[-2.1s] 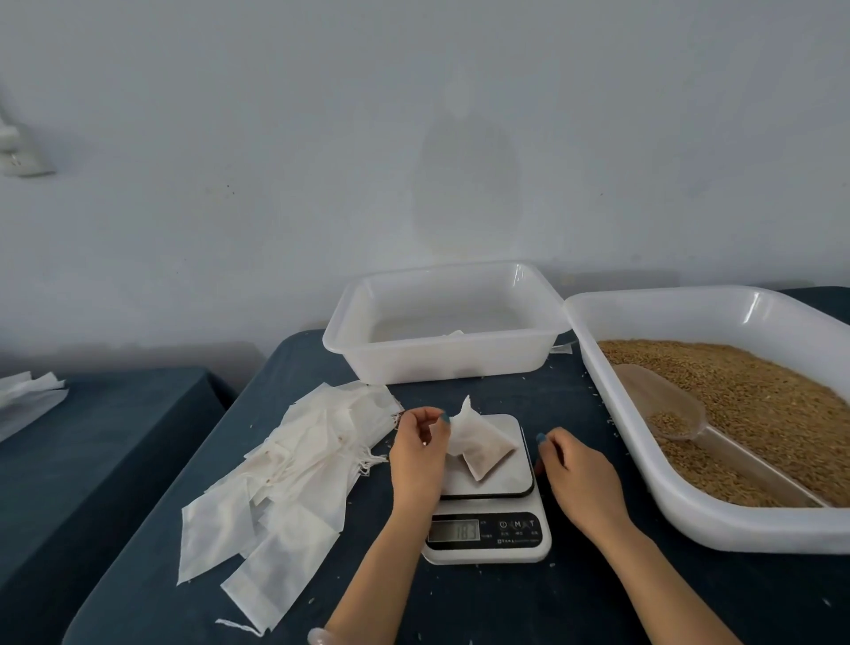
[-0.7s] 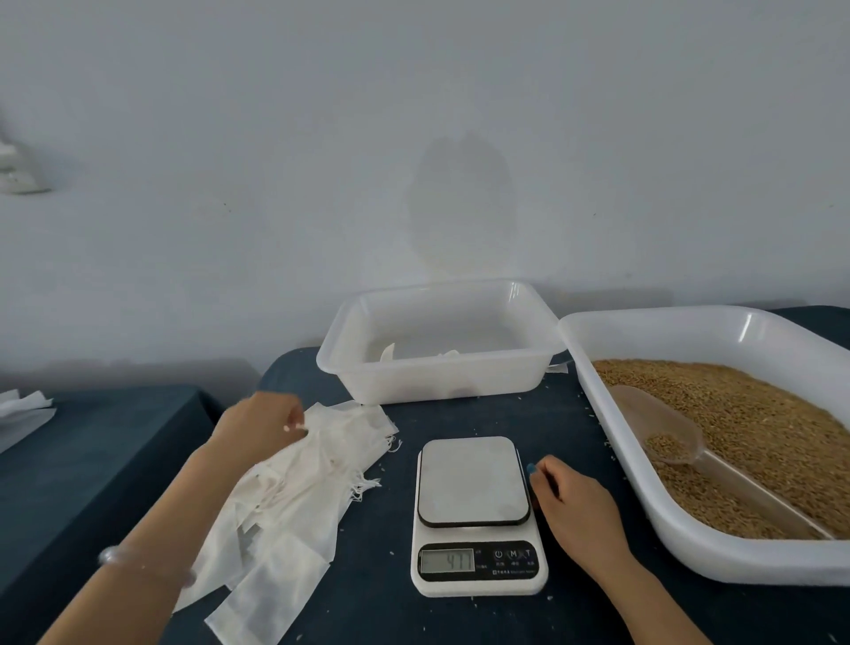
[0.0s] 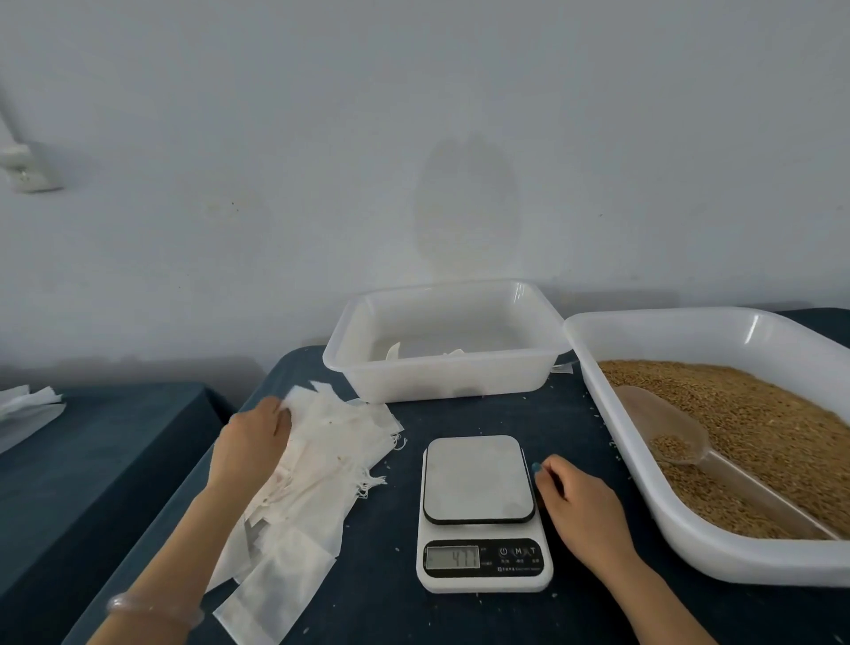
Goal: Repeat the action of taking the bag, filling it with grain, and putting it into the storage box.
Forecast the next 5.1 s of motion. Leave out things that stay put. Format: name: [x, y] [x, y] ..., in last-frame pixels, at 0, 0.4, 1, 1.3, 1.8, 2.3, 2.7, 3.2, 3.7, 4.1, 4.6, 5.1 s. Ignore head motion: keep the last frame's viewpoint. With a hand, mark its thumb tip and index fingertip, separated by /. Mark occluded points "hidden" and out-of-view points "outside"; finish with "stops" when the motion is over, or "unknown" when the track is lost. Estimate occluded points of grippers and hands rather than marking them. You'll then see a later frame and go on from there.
white drawstring bag: [303, 403] [400, 400] [478, 439] [487, 451] [493, 462] [492, 462] [493, 468] [489, 468] [485, 469] [488, 470] [498, 470] [495, 461]
left hand: [278, 408]/[275, 425] [380, 411]/[397, 402] [460, 434]/[450, 428] [516, 481]/[485, 387] [491, 459]/[477, 425] [493, 456]/[477, 417] [489, 470]/[471, 425] [480, 473]/[462, 427] [488, 480]/[467, 432] [485, 483]/[469, 437] [499, 466]/[477, 435] [491, 474]/[488, 447]
right hand: [536, 469]/[541, 491] [536, 452]/[528, 455] [503, 438]/[511, 423] [488, 436]/[522, 444] [491, 443]/[509, 419] [483, 449]/[489, 429] [486, 459]/[500, 450] [487, 463]/[484, 444] [482, 458]/[518, 454] [487, 454]/[514, 453] [476, 462]/[490, 452] [475, 487]/[496, 451]

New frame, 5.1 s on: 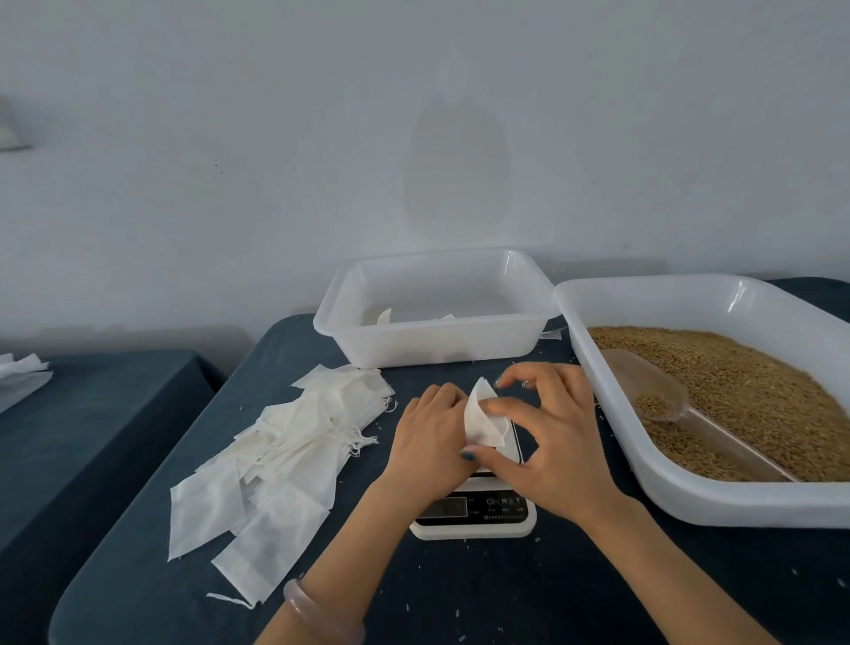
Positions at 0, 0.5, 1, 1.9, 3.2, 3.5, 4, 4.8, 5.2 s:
white drawstring bag: [483, 419] [475, 432] [473, 420] [455, 407] [463, 407] [461, 400] [463, 399] [482, 411] [487, 413]
clear plastic scoop: [669, 400] [669, 400] [669, 400] [668, 400] [649, 374] [653, 347] [569, 360] [560, 377] [552, 373]
left hand: [479, 432]/[477, 407] [486, 440]/[470, 406] [493, 450]/[485, 401] [480, 420]/[447, 393] [487, 421]/[453, 392] [484, 411]/[456, 398] [480, 407]/[459, 393] [502, 425]/[485, 387] [510, 422]/[497, 385]
right hand: [464, 440]/[484, 408] [490, 435]/[497, 424] [485, 442]/[487, 431] [679, 426]/[696, 422] [655, 367]/[682, 400] [671, 360]/[677, 371] [609, 361]/[594, 355] [581, 360]/[577, 353] [570, 344]/[567, 325]

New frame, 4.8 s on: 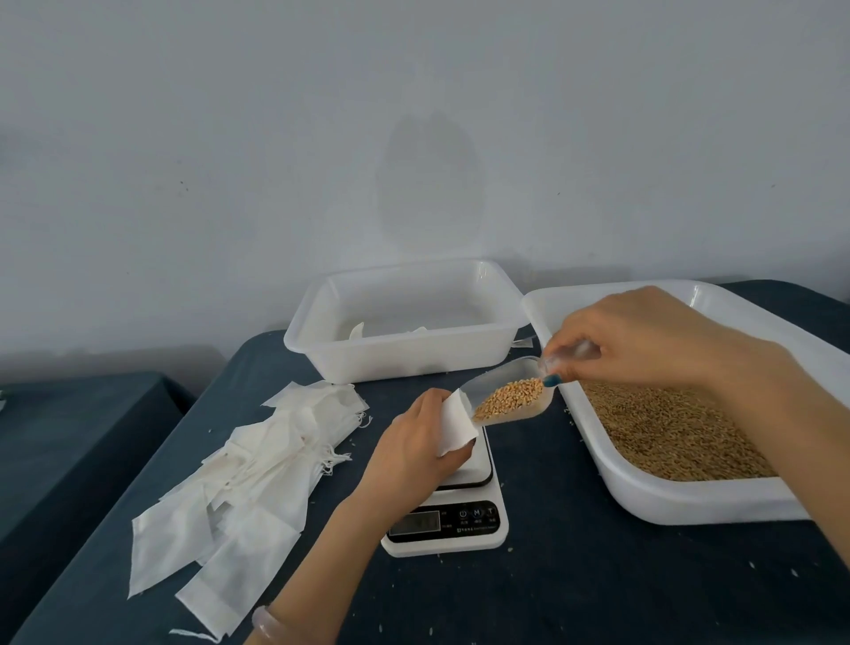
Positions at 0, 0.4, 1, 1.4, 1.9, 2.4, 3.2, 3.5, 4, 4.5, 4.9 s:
white drawstring bag: [454, 423] [459, 425] [453, 421] [449, 414] [424, 414] [437, 432] [429, 434] [429, 434] [438, 440] [398, 307] [374, 335]
clear plastic scoop: [523, 387] [515, 383] [515, 369] [527, 381] [619, 358] [633, 394] stops
left hand: [473, 436]/[456, 399] [481, 432]/[467, 397] [475, 424]/[462, 391] [468, 414]/[463, 396] [441, 386]/[444, 389] [421, 401]/[435, 391] [352, 404]/[366, 409] [367, 420]/[374, 447] [392, 399]/[402, 430] [389, 291]/[396, 296] [373, 328]/[369, 348]
right hand: [543, 369]/[541, 362] [531, 354]/[530, 335] [541, 349]/[527, 323] [564, 361]/[550, 356] [627, 367]/[644, 391] [558, 358]/[560, 332] [510, 413]/[522, 442] [509, 415]/[518, 442] [502, 421]/[506, 444] [502, 423]/[509, 449] [500, 424]/[510, 450]

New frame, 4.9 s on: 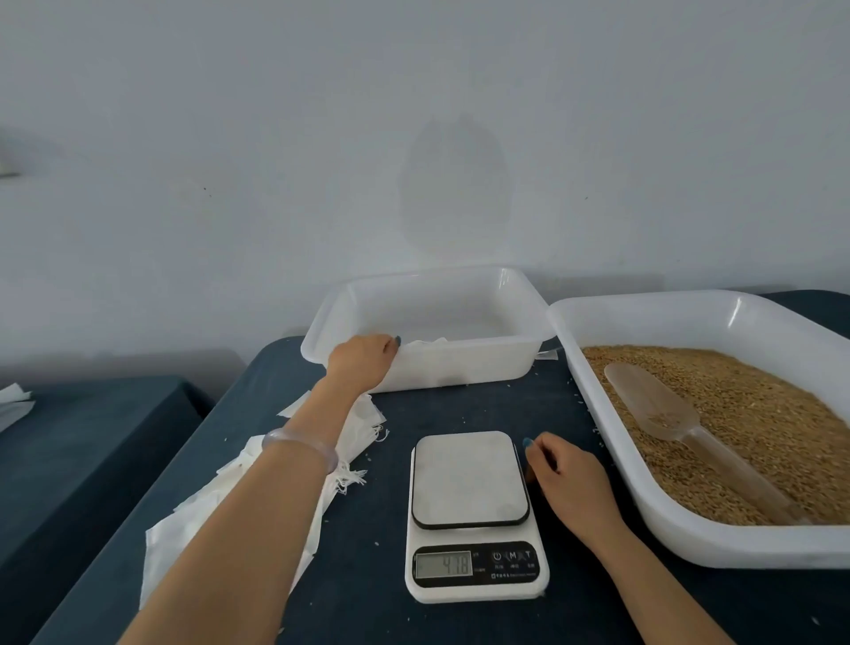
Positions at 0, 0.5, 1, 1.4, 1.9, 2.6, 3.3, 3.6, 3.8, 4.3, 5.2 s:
white drawstring bag: hidden [327, 409] [335, 404] [415, 390] [474, 419] [474, 438] [467, 437] [471, 434] [469, 437] [447, 416] [445, 418]
clear plastic scoop: [672, 415] [672, 415] [672, 415] [672, 415] [672, 415] [672, 415] [672, 415] [672, 415] [672, 415] [672, 415] [657, 382]
left hand: [392, 338]/[386, 357] [321, 410]/[309, 401] [324, 397]/[318, 427] [398, 386]/[398, 400] [463, 433]/[456, 434] [470, 439]/[464, 439] [485, 444]/[467, 418] [486, 450]/[474, 409] [477, 451]/[466, 423] [455, 427]/[439, 405] [451, 430]/[439, 413]
right hand: [524, 444]/[534, 472] [523, 444]/[534, 472] [523, 443]/[535, 472] [518, 426]/[526, 453] [488, 423]/[485, 437] [494, 425]/[509, 434] [483, 435]/[485, 427] [483, 439]/[482, 433] [476, 444]/[475, 434] [590, 354]/[594, 369] [703, 412]/[691, 410]

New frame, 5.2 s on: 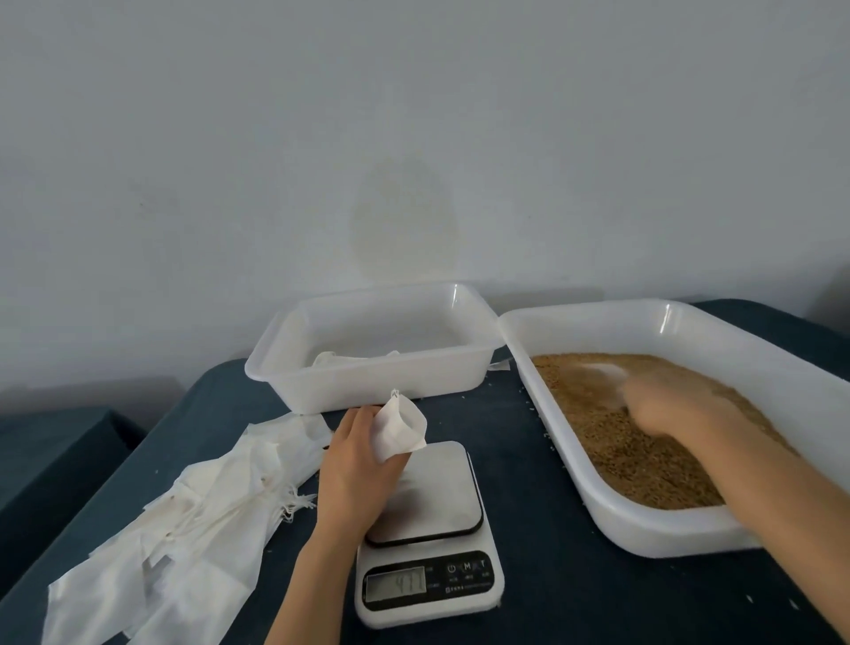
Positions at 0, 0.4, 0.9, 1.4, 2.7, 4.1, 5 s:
white drawstring bag: [397, 430] [398, 431] [400, 428] [398, 431] [409, 442] [415, 450] [382, 345]
clear plastic scoop: [599, 383] [587, 387] [533, 331] [477, 398] [451, 392] [593, 406] [601, 409]
left hand: [403, 442]/[390, 425] [405, 443]/[389, 432] [411, 443]/[405, 436] [407, 450]/[400, 437] [425, 456]/[404, 450] [406, 417]/[416, 403] [328, 427]/[350, 429]
right hand: [641, 409]/[631, 408] [594, 391]/[609, 414] [563, 351]/[556, 352] [512, 389]/[496, 373] [479, 362]/[466, 343] [589, 391]/[624, 390] [482, 419]/[502, 451]

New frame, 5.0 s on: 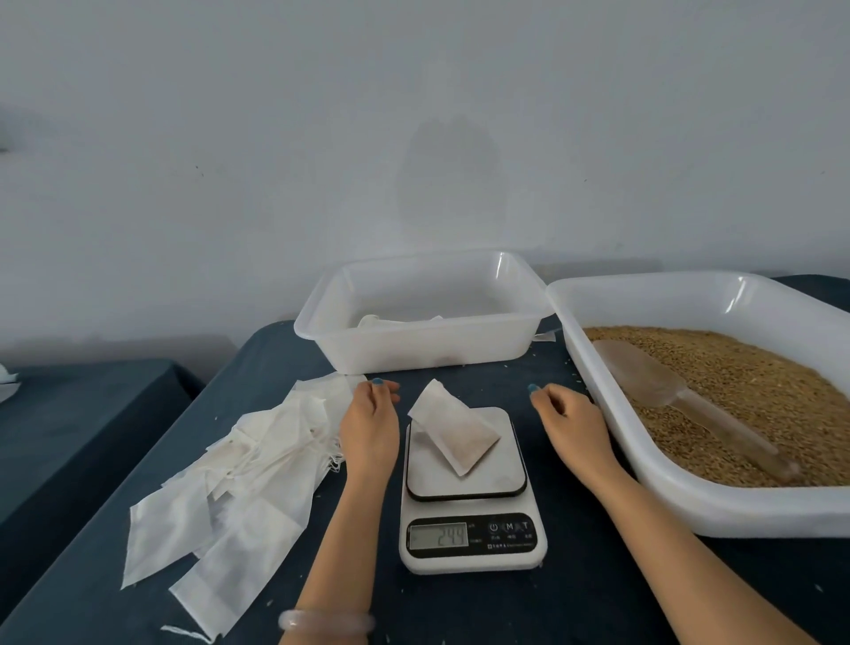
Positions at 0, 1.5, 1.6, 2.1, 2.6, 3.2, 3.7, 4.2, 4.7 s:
white drawstring bag: hidden hidden hidden [304, 399] [295, 381] [466, 425] [476, 407] [479, 415] [473, 415]
left hand: [373, 386]/[395, 389] [359, 302]/[375, 299] [327, 307]/[337, 311] [274, 402]/[282, 406] [288, 353]/[284, 359] [469, 387]/[472, 387] [475, 404]/[457, 369] [476, 433]/[472, 379] [465, 434]/[453, 386]
right hand: [528, 387]/[547, 420] [524, 393]/[545, 425] [523, 393]/[544, 424] [525, 394]/[542, 424] [524, 393]/[541, 424] [507, 387]/[487, 390] [501, 396]/[527, 400] [502, 387]/[513, 392] [480, 406]/[487, 398]

